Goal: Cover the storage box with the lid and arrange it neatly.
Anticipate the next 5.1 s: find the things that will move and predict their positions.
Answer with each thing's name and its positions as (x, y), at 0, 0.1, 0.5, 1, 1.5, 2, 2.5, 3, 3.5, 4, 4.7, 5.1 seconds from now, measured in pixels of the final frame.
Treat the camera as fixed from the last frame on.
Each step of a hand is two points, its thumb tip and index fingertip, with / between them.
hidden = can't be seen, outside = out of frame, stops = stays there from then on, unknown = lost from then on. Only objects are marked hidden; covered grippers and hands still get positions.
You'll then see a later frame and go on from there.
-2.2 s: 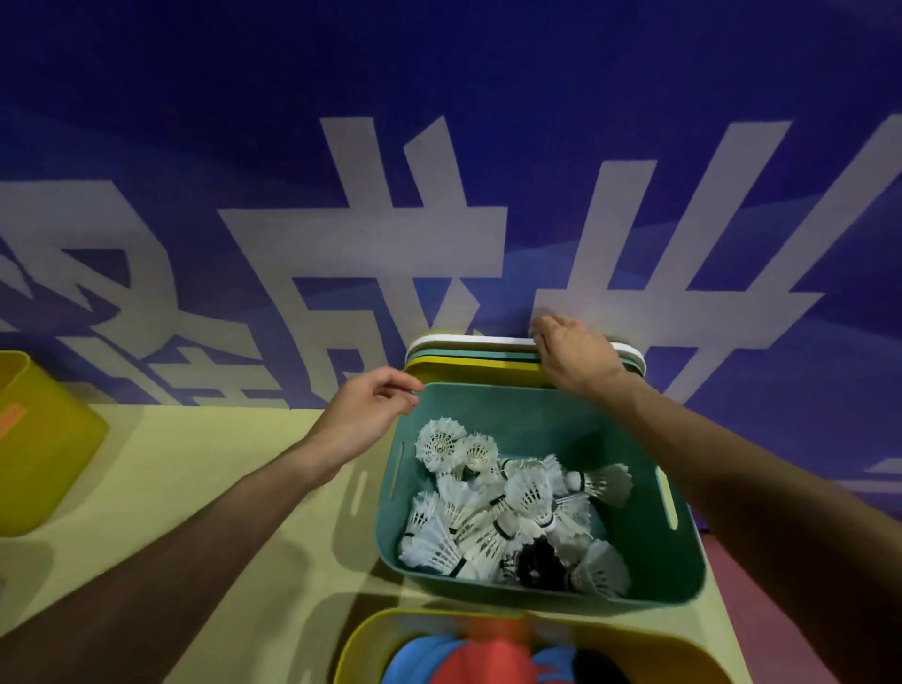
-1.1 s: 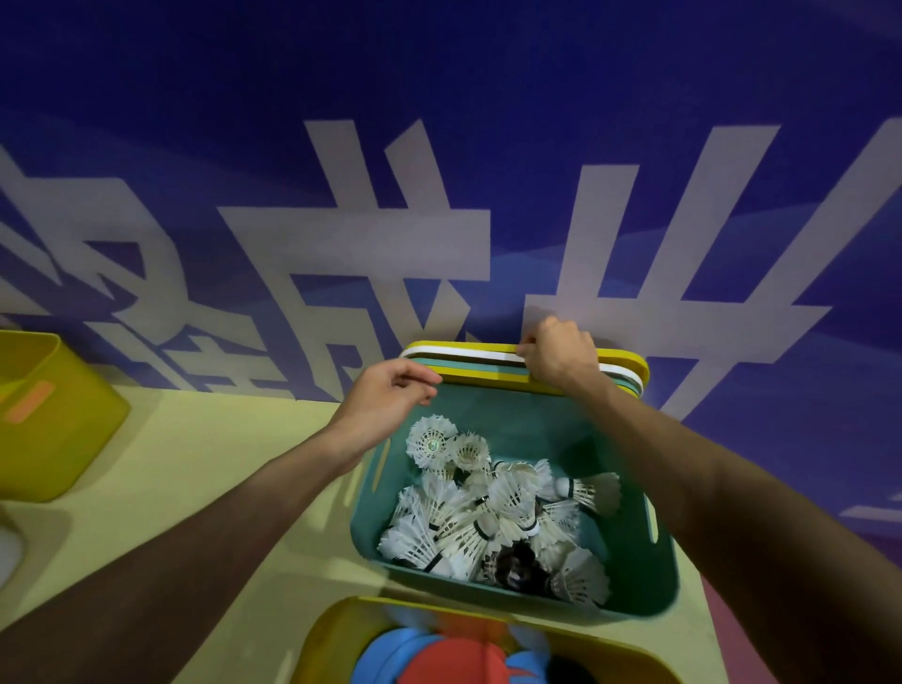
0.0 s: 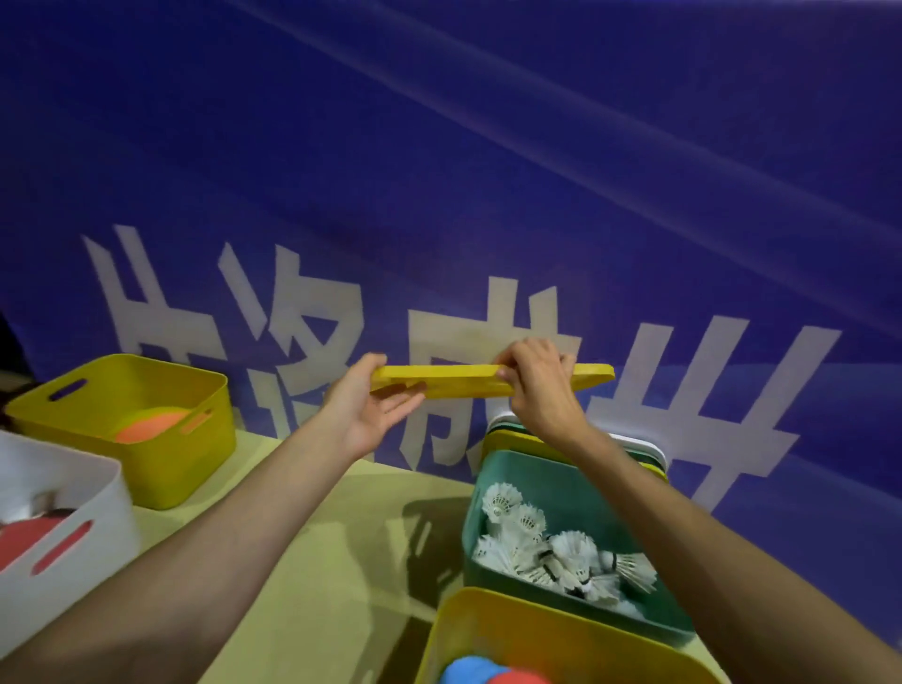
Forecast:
yellow plastic lid: (486, 378) (455, 382) (238, 402) (152, 409) (160, 389) (159, 397) (163, 411) (165, 412) (166, 412) (150, 404) stops
left hand: (394, 358)/(393, 367) (350, 376)/(350, 375) (38, 443)/(50, 427) outside outside (8, 377)/(19, 374) (31, 394)/(41, 395) (37, 398)/(47, 399) (36, 399)/(44, 398) (48, 402)/(71, 380) (106, 448)/(128, 443) (219, 459)/(239, 462)
right hand: (500, 366)/(496, 368) (460, 383)/(457, 381) (306, 439)/(340, 408) (216, 426)/(243, 433) (205, 402)/(222, 392) (172, 404)/(205, 393) (158, 418)/(194, 410) (153, 422)/(191, 413) (157, 425)/(195, 414) (155, 417)/(190, 414) (206, 478)/(223, 466) (313, 498)/(333, 488)

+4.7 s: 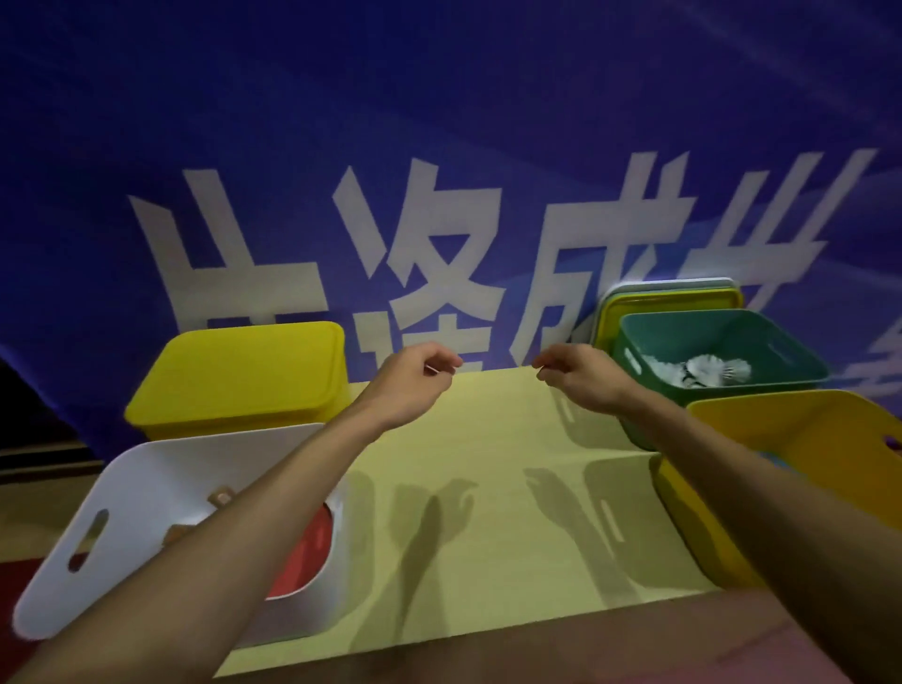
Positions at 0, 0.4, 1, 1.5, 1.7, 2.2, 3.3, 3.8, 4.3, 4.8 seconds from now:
white plastic lid: (669, 283) (669, 283) (669, 283) (669, 283) (679, 279) (681, 290) (540, 306) (452, 353) (393, 419) (260, 481)
left hand: (449, 371)/(462, 361) (575, 341)/(578, 343) (637, 290)/(640, 293) (680, 285)/(683, 285) (670, 292)/(677, 290) (660, 294)/(659, 289) (482, 320)/(477, 322) (382, 372)/(380, 361) (256, 452)/(268, 458) (75, 534)/(81, 522)
right hand: (540, 369)/(531, 361) (648, 351)/(638, 346) (691, 302)/(685, 292) (704, 286)/(694, 274) (689, 285)/(681, 277) (683, 283)/(678, 285) (565, 288)/(552, 282) (555, 364)/(556, 346) (511, 427)/(511, 428) (350, 483)/(388, 468)

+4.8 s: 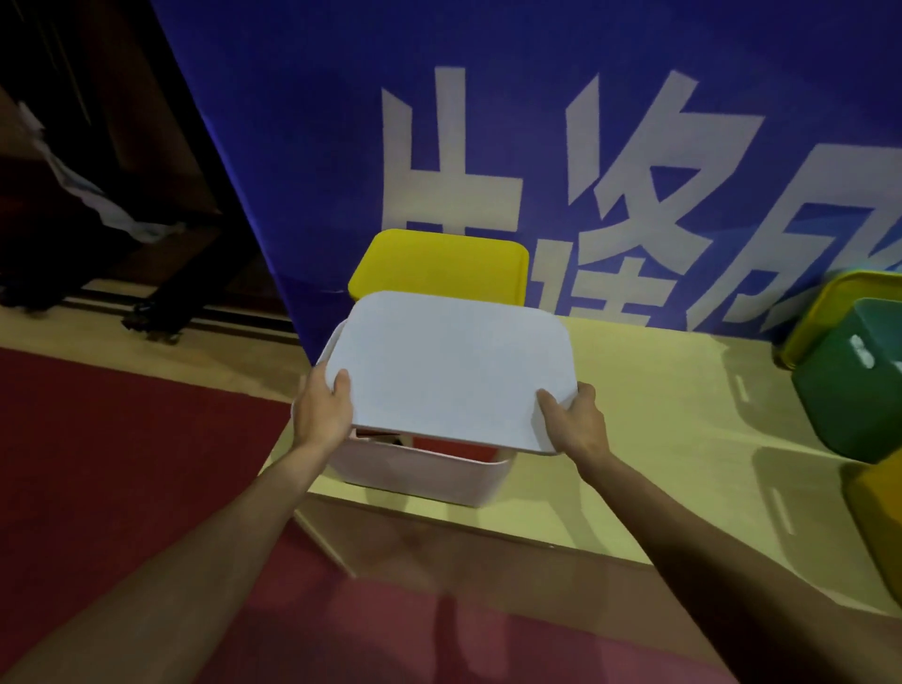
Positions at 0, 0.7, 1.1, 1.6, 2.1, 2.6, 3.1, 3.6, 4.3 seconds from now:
white plastic lid: (451, 369) (431, 390) (432, 390) (432, 391) (439, 391) (405, 375) stops
left hand: (343, 365)/(337, 360) (307, 383)/(311, 378) (302, 388)/(311, 381) (298, 394)/(309, 385) (314, 398)/(308, 369) (494, 377)/(516, 360) (817, 370)/(829, 383) outside outside
right hand: (545, 390)/(573, 388) (495, 405)/(528, 404) (495, 406)/(528, 404) (489, 403)/(519, 400) (490, 406)/(527, 404) (583, 402)/(578, 396) outside/(876, 391) outside outside

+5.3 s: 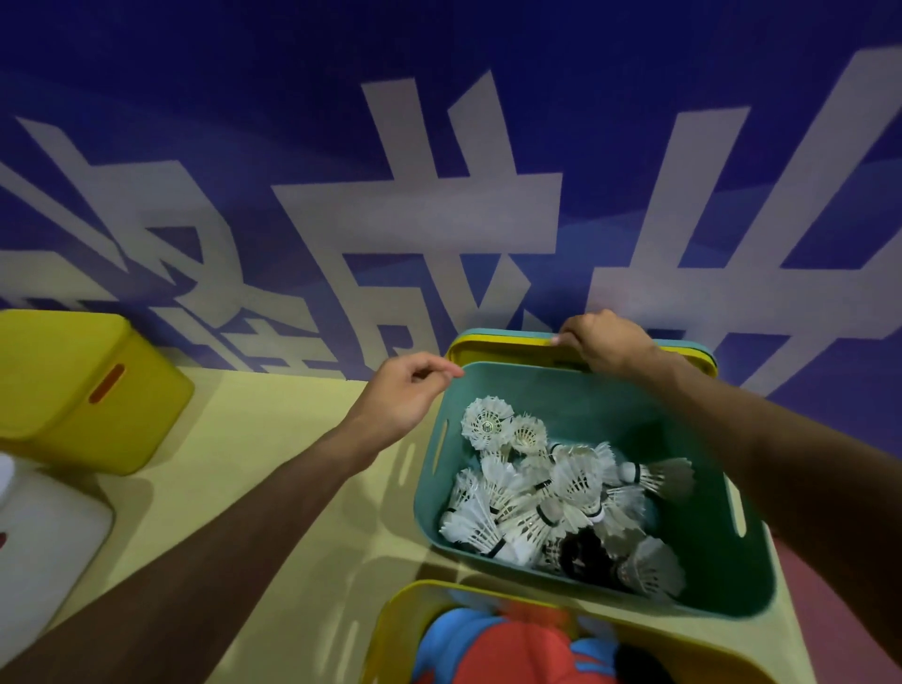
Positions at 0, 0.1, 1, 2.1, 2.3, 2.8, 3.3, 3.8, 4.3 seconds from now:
teal plastic lid: (557, 336) (557, 336) (560, 339) (583, 278) (529, 342) (347, 596) (563, 547) (581, 475) (578, 477)
yellow plastic lid: (552, 353) (552, 353) (557, 362) (578, 362) stops
left hand: (450, 370)/(469, 374) (450, 368)/(468, 370) (503, 361)/(495, 330) (381, 191)/(442, 241) (349, 325)/(360, 302) (146, 656)/(175, 553) (393, 516)/(400, 505) (434, 468)/(435, 454) (435, 472)/(435, 458)
right hand: (549, 336)/(559, 339) (548, 337)/(561, 339) (571, 344)/(562, 335) (627, 226)/(603, 217) (573, 333)/(551, 301) (635, 647)/(761, 561) (738, 569)/(786, 595) (701, 499)/(758, 492) (699, 511)/(754, 504)

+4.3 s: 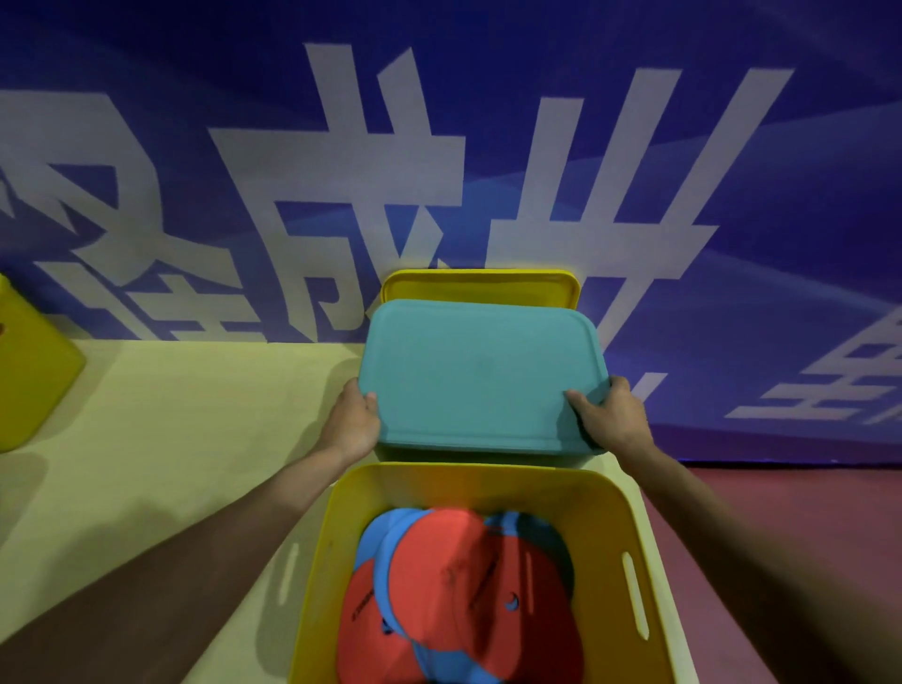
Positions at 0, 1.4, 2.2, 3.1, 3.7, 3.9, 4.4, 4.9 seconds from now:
yellow plastic lid: (479, 288) (485, 283) (490, 289) (398, 440) (444, 599) (465, 604) (481, 593) (480, 587)
left hand: (370, 387)/(368, 381) (411, 341)/(427, 321) (377, 325)/(390, 309) (191, 463)/(226, 436) outside/(231, 592) (297, 683)/(271, 612) (324, 666)/(310, 619) (333, 654)/(306, 618)
right hand: (568, 391)/(603, 386) (513, 295)/(513, 271) (497, 273)/(496, 275) (406, 450)/(385, 422) (598, 611)/(637, 613) (602, 623)/(648, 585) (617, 620)/(665, 581) (621, 625)/(664, 587)

